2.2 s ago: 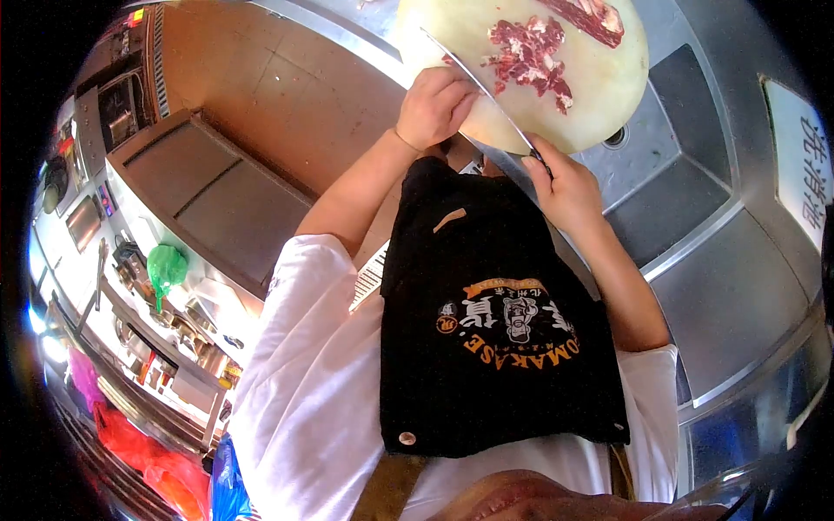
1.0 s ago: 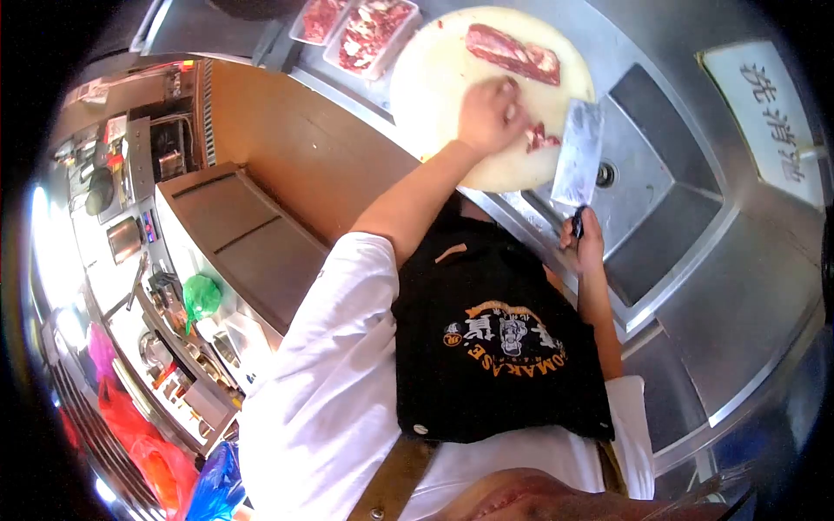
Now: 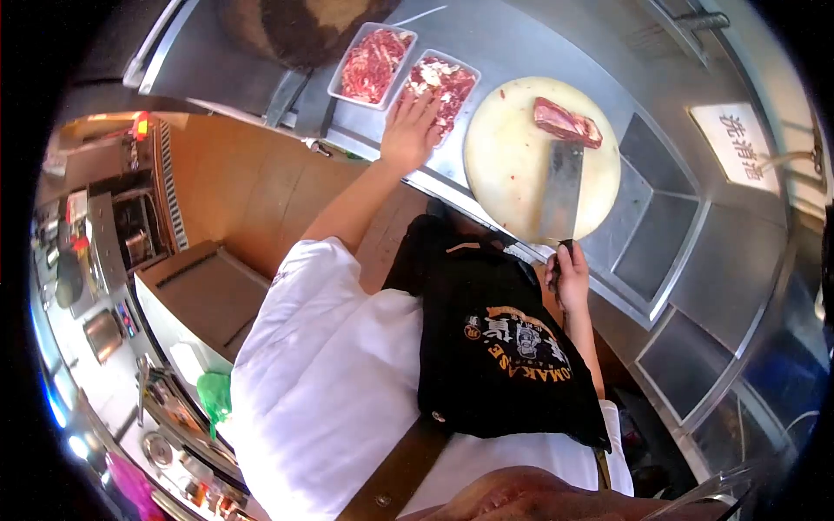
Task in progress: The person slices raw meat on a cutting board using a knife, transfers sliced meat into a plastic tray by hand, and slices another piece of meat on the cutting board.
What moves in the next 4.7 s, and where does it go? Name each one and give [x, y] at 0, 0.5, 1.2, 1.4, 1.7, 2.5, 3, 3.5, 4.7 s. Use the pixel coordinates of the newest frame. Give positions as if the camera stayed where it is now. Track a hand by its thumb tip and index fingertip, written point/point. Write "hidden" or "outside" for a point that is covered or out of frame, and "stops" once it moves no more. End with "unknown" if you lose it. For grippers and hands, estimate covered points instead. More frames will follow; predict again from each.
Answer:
cleaver with black handle: [563, 198] [575, 222] [595, 214] [600, 208] [598, 205] [591, 204] [587, 201] [589, 193] [587, 203]
slab of raw meat: [567, 122] [577, 129] [543, 151] [541, 163] [531, 186] [525, 191] [537, 184] [526, 192] [563, 175]
left hand: [441, 133]/[441, 102] [564, 133]/[577, 109] [543, 151]/[550, 150] [547, 168]/[549, 151] [540, 186]/[530, 183] [530, 195]/[523, 176] [529, 201]/[537, 163] [527, 193]/[520, 178] [560, 192]/[573, 179]
right hand: [560, 245]/[555, 242] [549, 267]/[558, 257] [592, 260]/[587, 249] [601, 255]/[597, 245] [601, 251]/[597, 242] [586, 260]/[592, 240] [586, 252]/[590, 236] [597, 243]/[595, 226] [612, 249]/[607, 231]

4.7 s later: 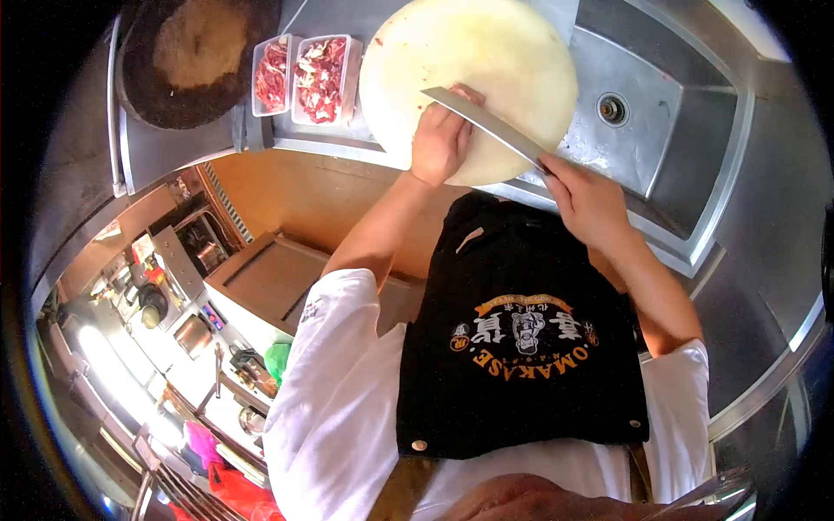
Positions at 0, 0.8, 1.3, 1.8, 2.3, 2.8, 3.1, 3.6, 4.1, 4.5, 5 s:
cleaver with black handle: [493, 125] [450, 86] [486, 118] [492, 117] [465, 95] [482, 111] [423, 65] [483, 114] [431, 74] [492, 122] [479, 110]
slab of raw meat: [464, 99] [452, 87] [463, 96] [464, 95] [455, 100] [465, 96] [460, 99] [470, 100] [463, 99] [469, 102] [467, 111]
right hand: [550, 180]/[543, 155] [501, 120]/[496, 107] [549, 174]/[541, 149] [547, 166]/[541, 146] [530, 138]/[523, 121] [540, 159]/[536, 140] [463, 78]/[459, 75] [542, 164]/[538, 145] [483, 105]/[476, 94] [555, 176]/[550, 156] [533, 152]/[526, 139]

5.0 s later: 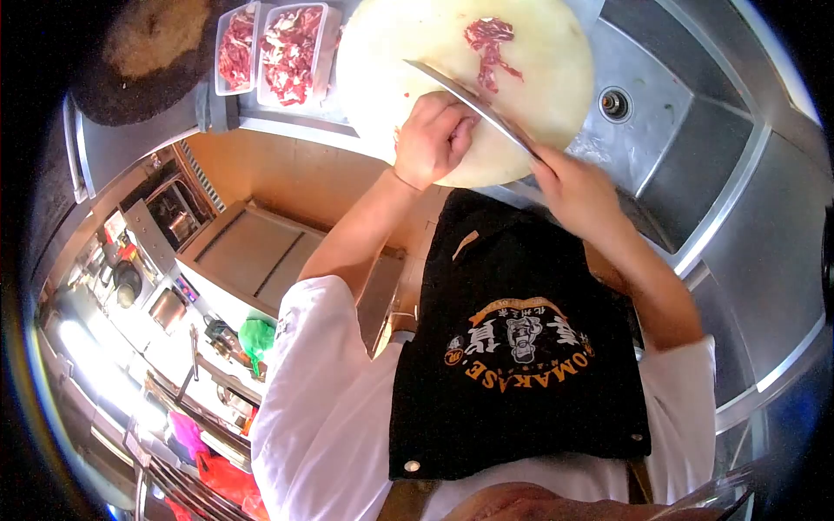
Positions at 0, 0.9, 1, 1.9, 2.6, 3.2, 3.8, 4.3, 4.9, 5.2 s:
cleaver with black handle: [476, 107] [495, 127] [485, 116] [492, 123] [479, 77] [491, 104] [506, 121] [491, 101] [467, 90] [484, 73]
left hand: [467, 122]/[474, 112] [466, 122]/[474, 111] [465, 123]/[472, 112] [465, 123]/[470, 110] [460, 134]/[457, 97] [473, 117]/[479, 106] stops
right hand: [534, 166]/[526, 147] [556, 193]/[554, 173] [541, 174]/[539, 157] [552, 184]/[550, 167] [532, 137]/[529, 120] [540, 176]/[539, 150] [555, 197]/[551, 173] [536, 162]/[537, 139] [514, 147]/[511, 129] [520, 114]/[515, 93]

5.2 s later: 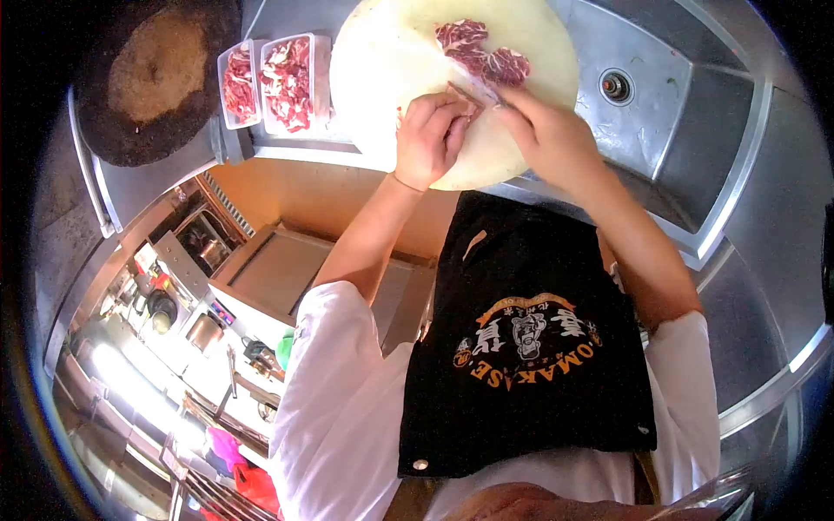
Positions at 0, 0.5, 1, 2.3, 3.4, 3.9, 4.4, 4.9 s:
cleaver with black handle: [461, 76] [464, 105] [454, 57] [480, 129] [469, 124] [417, 88] [476, 133] [443, 111]
slab of raw meat: [463, 104] [464, 98] [460, 103] [453, 100] [451, 103] [445, 127] [445, 106] [439, 103]
left hand: [463, 120]/[465, 108] [464, 119]/[468, 108] [459, 122]/[464, 109] [456, 125]/[459, 112] [455, 127]/[458, 110] [455, 127]/[456, 118] stops
right hand: [502, 109]/[496, 90] [519, 160]/[513, 136] [482, 93]/[476, 77] [547, 194]/[542, 167] [533, 181]/[530, 156] [468, 124]/[465, 109] [544, 198]/[539, 168] [496, 151]/[495, 136]

